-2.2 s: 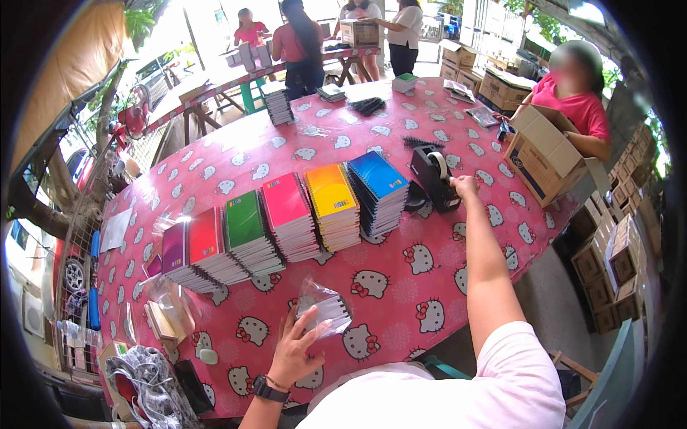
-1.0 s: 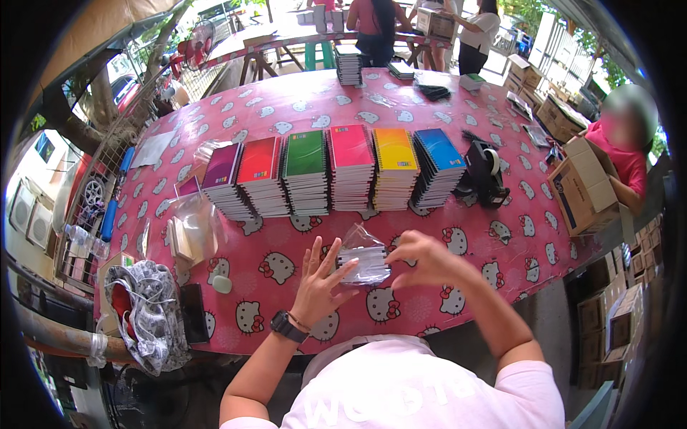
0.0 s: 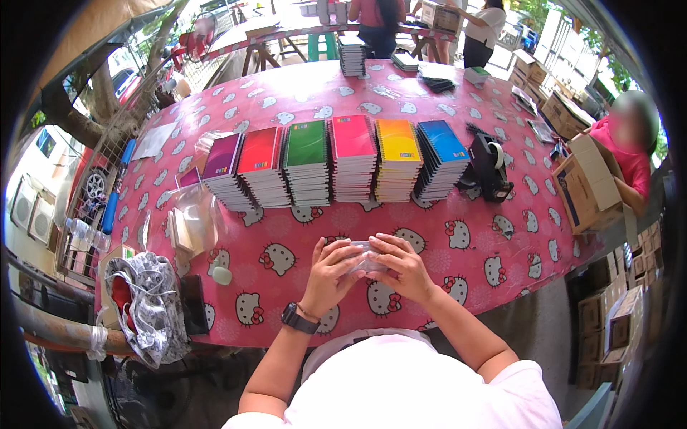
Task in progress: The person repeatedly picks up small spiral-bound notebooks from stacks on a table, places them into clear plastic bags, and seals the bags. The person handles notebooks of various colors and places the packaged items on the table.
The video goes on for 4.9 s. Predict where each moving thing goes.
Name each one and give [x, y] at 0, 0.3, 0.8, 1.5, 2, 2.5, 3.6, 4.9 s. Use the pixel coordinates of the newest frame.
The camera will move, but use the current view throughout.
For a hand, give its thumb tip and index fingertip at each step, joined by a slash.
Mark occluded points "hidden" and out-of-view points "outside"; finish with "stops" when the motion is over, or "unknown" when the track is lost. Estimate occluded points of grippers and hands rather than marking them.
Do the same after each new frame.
left hand: [363, 272]/[365, 261] [358, 257]/[355, 239] [370, 297]/[369, 266] [370, 302]/[368, 266] [374, 305]/[375, 261] [370, 297]/[357, 246] [359, 233]/[355, 212] [347, 295]/[377, 269]
right hand: [370, 276]/[371, 255] [362, 265]/[369, 246] [367, 237]/[368, 236] [506, 177]/[506, 182] [388, 236]/[394, 237] [372, 246]/[384, 247] [395, 231]/[395, 218] [496, 176]/[498, 173]

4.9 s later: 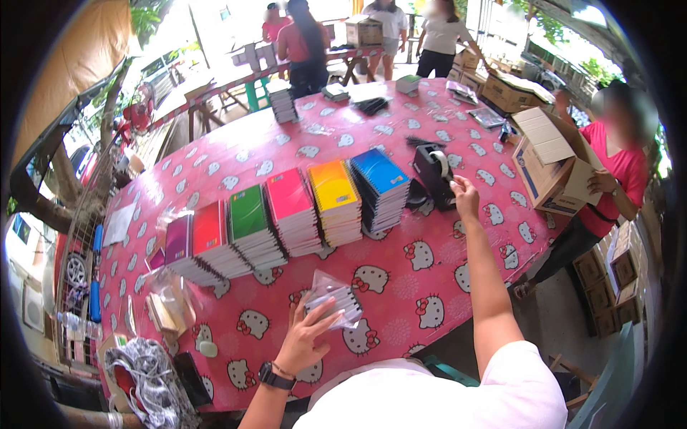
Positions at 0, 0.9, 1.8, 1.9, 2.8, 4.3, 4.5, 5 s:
left hand: [323, 344]/[342, 315] [329, 342]/[343, 312] [320, 298]/[312, 285] [319, 297]/[314, 285] [329, 297]/[320, 269] [326, 309]/[320, 297] [322, 307]/[297, 288] [353, 341]/[342, 309]
right hand: [445, 184]/[446, 180] [345, 266]/[352, 272] [341, 280]/[342, 263] [339, 286]/[341, 267] [316, 291]/[308, 286] [335, 306]/[334, 295] [334, 298]/[331, 289] [447, 187]/[448, 184]

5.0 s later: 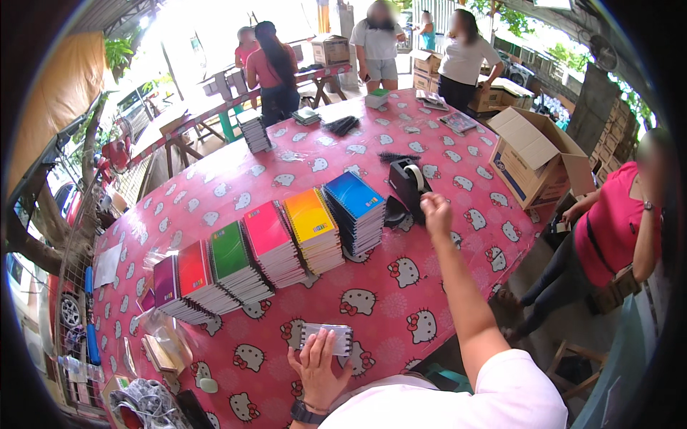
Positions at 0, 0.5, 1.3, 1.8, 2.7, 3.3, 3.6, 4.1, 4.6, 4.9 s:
plastic-wrapped notebook pack: [326, 340] [327, 341] [334, 332] [373, 312] [475, 218] stops
clear plastic wrapping sheet: hidden hidden hidden hidden [147, 356] [149, 341] [224, 366] [270, 390] [295, 365] [288, 362]
clear plastic wrapping sheet: [166, 341] [166, 341] [166, 341] [166, 341] [162, 339] [166, 331] [230, 361] [279, 367] [293, 357] [283, 356]
left hand: [348, 364]/[332, 336] [348, 363]/[332, 336] [346, 360]/[326, 326] [356, 315]/[343, 301] [190, 346]/[180, 344] [178, 376]/[176, 368] [283, 401]/[283, 396] [261, 380]/[261, 370] [266, 373]/[270, 373] [254, 368]/[257, 370]
right hand: [422, 200]/[423, 196] [436, 202]/[435, 205] [335, 318]/[349, 317] [389, 318]/[393, 295] [362, 273]/[356, 269] [271, 347]/[264, 334] [272, 351]/[271, 340] [294, 353]/[272, 305] [295, 317]/[290, 295] [304, 299]/[305, 296]

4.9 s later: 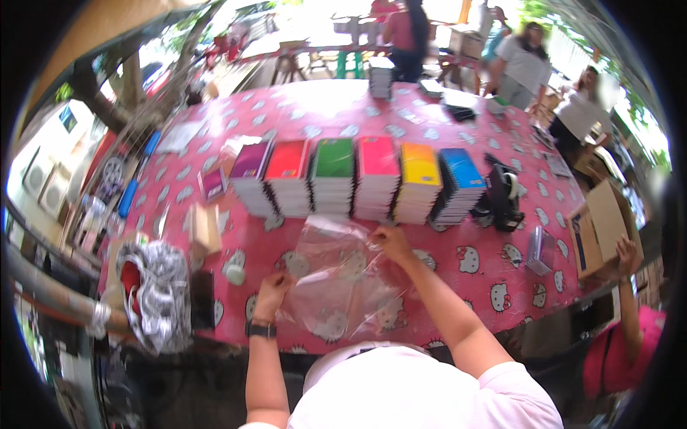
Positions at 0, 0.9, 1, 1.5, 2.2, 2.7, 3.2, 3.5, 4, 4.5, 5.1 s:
clear plastic wrapping sheet: [343, 281] [380, 265] [366, 275] [359, 285] [329, 283] stops
clear plastic wrapping sheet: [327, 279] [172, 228] [136, 219] [178, 238] [170, 235] stops
purple spiral notebook: [249, 160] [249, 160] [249, 160] [249, 160] [252, 160] [363, 282] [358, 276] [357, 277] [354, 291] hidden hidden
red spiral notebook: [288, 159] [288, 159] [288, 159] [288, 159] [288, 159] [288, 159] [288, 159] [289, 157] [356, 268] [362, 279] [355, 276]
green spiral notebook: [334, 158] [334, 158] [334, 158] [334, 158] [334, 158] [334, 158] [334, 158] [334, 158] [334, 158] [340, 151] [329, 170]
left hand: [291, 278]/[291, 282] [129, 266]/[136, 262] [122, 267]/[129, 264] [173, 257]/[169, 254] [376, 299]/[374, 287] [286, 293]/[278, 279] [352, 273]/[353, 270] [349, 274]/[348, 273] [342, 263]/[347, 263] [349, 274]/[338, 270] [336, 268]/[335, 264]
right hand: [370, 239]/[372, 236] [415, 230]/[419, 226] [403, 231]/[414, 217] [372, 305]/[358, 280] [255, 175]/[253, 173] [375, 258]/[373, 260] [357, 225]/[357, 213] [283, 180]/[277, 168] [376, 279]/[378, 267] [311, 181]/[321, 166] [350, 176]/[357, 171]

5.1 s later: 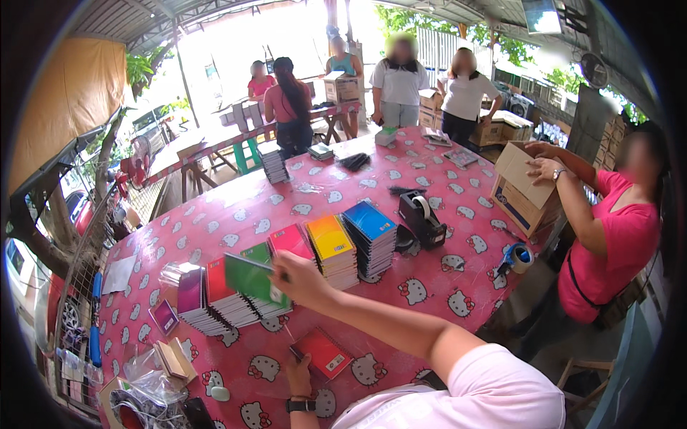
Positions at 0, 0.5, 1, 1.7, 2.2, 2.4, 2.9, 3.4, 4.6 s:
green spiral notebook: [255, 279] [321, 348] [328, 349] [328, 350] [340, 366] [340, 365] [345, 364] [347, 362] hidden
pink spiral notebook: [291, 243] [291, 243] [291, 243] [291, 242] [320, 344] [321, 343] [325, 344] [337, 363] hidden
yellow spiral notebook: [330, 236] [330, 236] [330, 236] [330, 236] [330, 236] [330, 230] [334, 228] [312, 346] [295, 347]
blue spiral notebook: [369, 221] [369, 221] [369, 221] [369, 221] [369, 221] [369, 221] [369, 221] [369, 221] [323, 345]
right hand: [276, 276]/[279, 269] [338, 351]/[341, 339] [341, 330]/[337, 315] [293, 262]/[286, 248] [332, 335]/[336, 323] [324, 262]/[328, 242] [344, 232]/[355, 216] [336, 333]/[321, 331] [337, 327]/[330, 315]

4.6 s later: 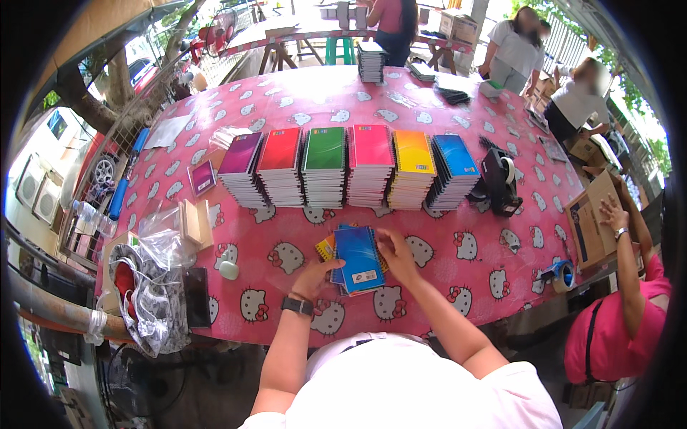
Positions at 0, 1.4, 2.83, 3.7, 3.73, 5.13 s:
clear plastic wrapping sheet: [338, 277] [338, 277] [338, 277] [348, 262] [347, 263] [342, 255]
blue spiral notebook: [359, 258] [353, 266] [346, 249] stops
left hand: [341, 260]/[341, 256] [364, 279]/[335, 238] [342, 245]/[337, 246] [358, 262]/[330, 244] [359, 264]/[328, 243] [334, 259]/[327, 246]
right hand: [377, 245]/[375, 231] [360, 278]/[363, 232] [403, 264]/[406, 241] [350, 312]/[342, 295] [350, 316]/[342, 299] [359, 254]/[365, 230]

